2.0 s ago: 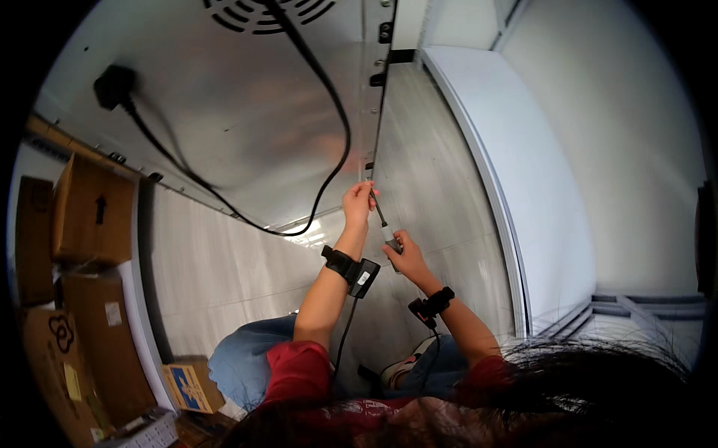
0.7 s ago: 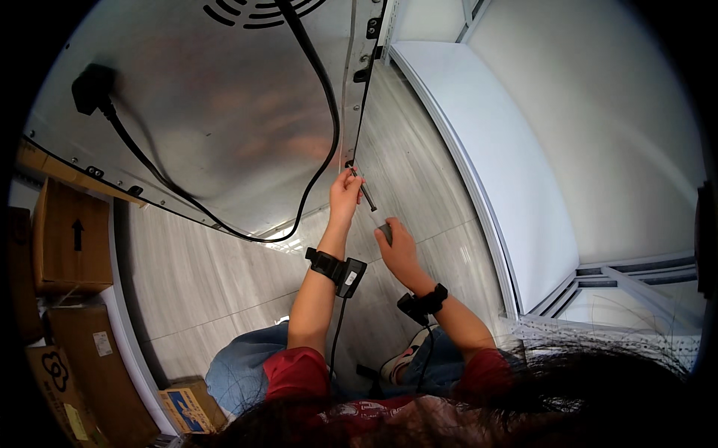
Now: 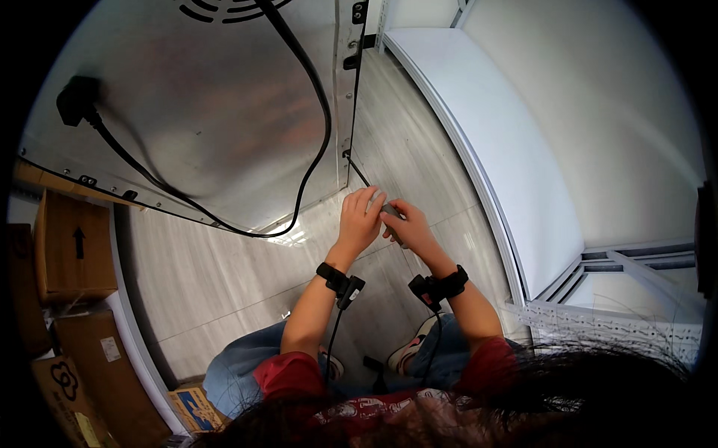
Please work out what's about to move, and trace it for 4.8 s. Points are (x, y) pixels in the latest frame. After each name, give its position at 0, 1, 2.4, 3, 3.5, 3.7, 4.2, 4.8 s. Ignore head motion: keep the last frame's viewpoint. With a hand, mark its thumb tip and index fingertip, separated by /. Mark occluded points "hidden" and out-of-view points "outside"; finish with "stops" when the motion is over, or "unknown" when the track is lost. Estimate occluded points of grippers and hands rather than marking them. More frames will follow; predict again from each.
left hand: (380, 212)/(383, 196) (380, 198)/(383, 188) (379, 196)/(381, 182) (382, 194)/(381, 182) (376, 193)/(379, 181) (377, 193)/(379, 179) (379, 193)/(371, 180) (381, 194)/(378, 180)
right hand: (380, 217)/(384, 213) (383, 222)/(394, 202) (386, 214)/(396, 197) (378, 228)/(391, 206) (387, 213)/(399, 194) (385, 215)/(394, 200) stops

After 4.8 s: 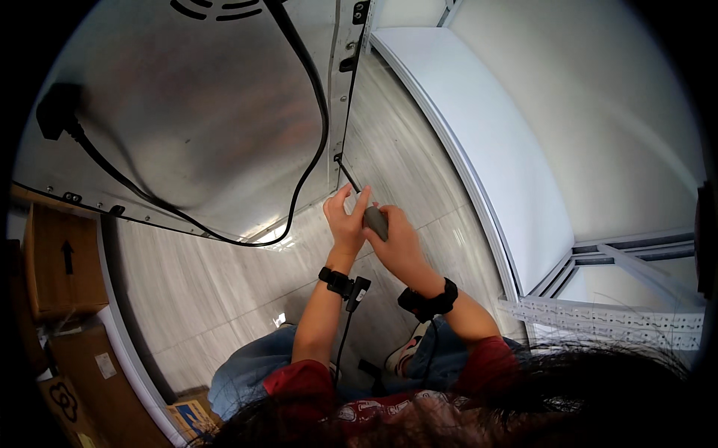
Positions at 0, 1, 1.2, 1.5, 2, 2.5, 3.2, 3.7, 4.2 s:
gray-handled screwdriver with black shaft: (367, 205) (365, 217) (363, 213) (390, 198) (383, 195) (378, 201) (376, 194) (374, 195) (384, 209)
left hand: (368, 204)/(365, 190) (365, 210)/(363, 199) (357, 208)/(355, 191) (351, 198)/(350, 177) (345, 199)/(345, 187) (346, 196)/(345, 183) (349, 193)/(348, 189) (347, 190)/(342, 176) (348, 190)/(342, 174)
right hand: (370, 223)/(381, 213) (365, 239)/(371, 227) (366, 238)/(373, 224) (371, 213)/(380, 196) (365, 188)/(376, 171) (359, 191)/(371, 177) (358, 187)/(371, 172) stops

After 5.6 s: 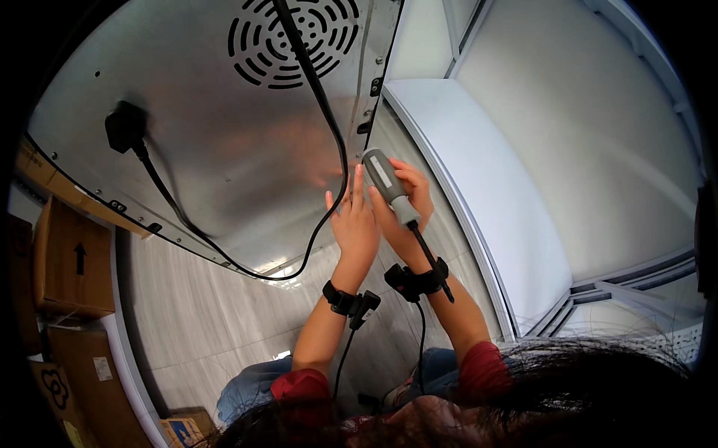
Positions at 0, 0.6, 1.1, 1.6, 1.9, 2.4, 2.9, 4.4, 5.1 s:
gray-handled screwdriver with black shaft: (405, 212) (409, 176) (446, 153) (456, 101) (493, 42) (500, 107) hidden hidden hidden
left hand: (369, 204)/(364, 182) (370, 206)/(365, 195) (400, 188)/(392, 166) (422, 133)/(383, 80) (417, 148)/(392, 98) (433, 136)/(402, 89) (597, 14)/(585, 4) unknown
right hand: (375, 187)/(396, 170) (377, 146)/(403, 128) (392, 115)/(427, 95) (405, 65)/(444, 47) (430, 3)/outside (443, 59)/(476, 40) unknown

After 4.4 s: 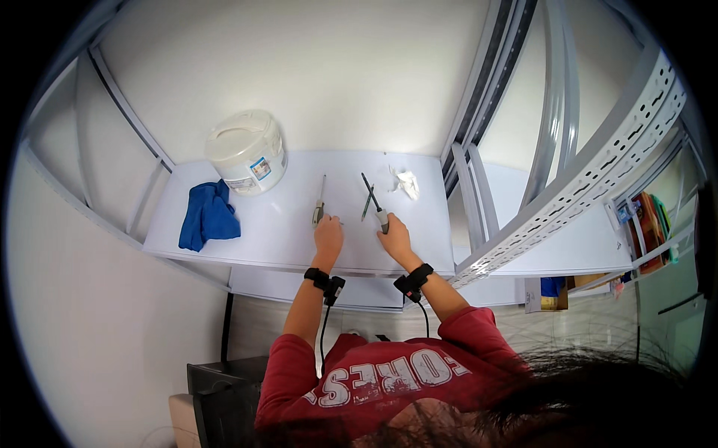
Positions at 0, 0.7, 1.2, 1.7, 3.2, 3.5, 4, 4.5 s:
gray-handled screwdriver with black shaft: (380, 213) (378, 222) (374, 254) (330, 365) (353, 402) (348, 381) (331, 366) (330, 366)
small metal screw: hidden hidden hidden hidden (331, 404) (327, 381) (314, 366) (312, 365)
left hand: (338, 225)/(337, 223) (346, 227)/(343, 227) (355, 251)/(354, 249) (312, 368)/(312, 367) (325, 405)/(325, 403) (323, 381)/(324, 380) (312, 367)/(311, 366) (310, 367)/(308, 367)
right hand: (379, 230)/(388, 222) (378, 238)/(386, 230) (379, 273)/(383, 262) (348, 373)/(342, 362) (361, 408)/(360, 400) (354, 387)/(354, 381) (338, 371)/(337, 364) (335, 369)/(336, 365)

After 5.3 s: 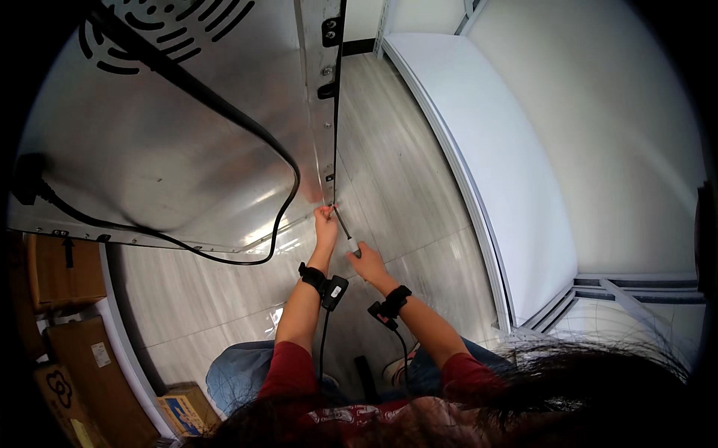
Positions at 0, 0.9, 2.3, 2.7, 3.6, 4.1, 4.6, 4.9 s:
left hand: (334, 218)/(328, 207) (332, 218)/(326, 210) (352, 224)/(349, 237) (349, 226)/(349, 240) (350, 225)/(352, 236) (352, 227)/(357, 239) (346, 227)/(349, 228) (352, 244)/(355, 226)
right hand: (347, 253)/(358, 252) (346, 254)/(355, 253) (357, 248)/(368, 241) (357, 252)/(365, 250) (358, 254)/(369, 245) (362, 252)/(374, 242) (359, 248)/(370, 241) (355, 249)/(366, 244)

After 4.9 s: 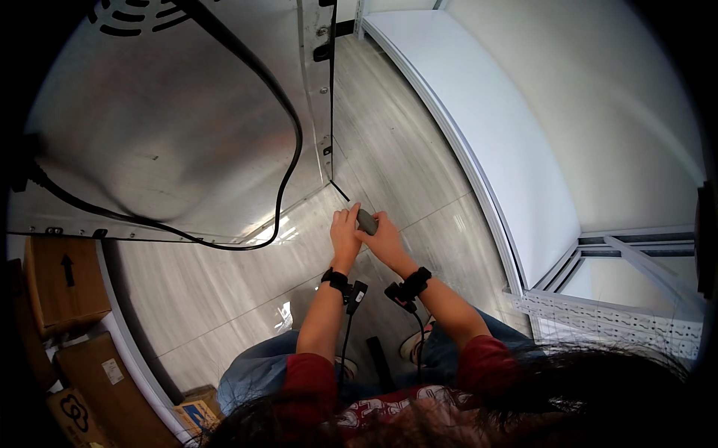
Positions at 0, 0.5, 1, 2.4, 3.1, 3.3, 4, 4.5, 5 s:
left hand: (359, 222)/(360, 203) (359, 218)/(361, 201) (357, 219)/(359, 200) (357, 216)/(358, 197) (352, 217)/(355, 195) (349, 219)/(350, 196) (350, 219)/(351, 199) (332, 216)/(326, 191) (329, 218)/(324, 192)
right hand: (362, 225)/(372, 220) (361, 228)/(371, 216) (364, 222)/(377, 214) (371, 215)/(377, 217) (368, 212)/(368, 218) (372, 213)/(364, 231) (357, 236)/(362, 227) (353, 205)/(359, 198) (339, 203)/(343, 190)

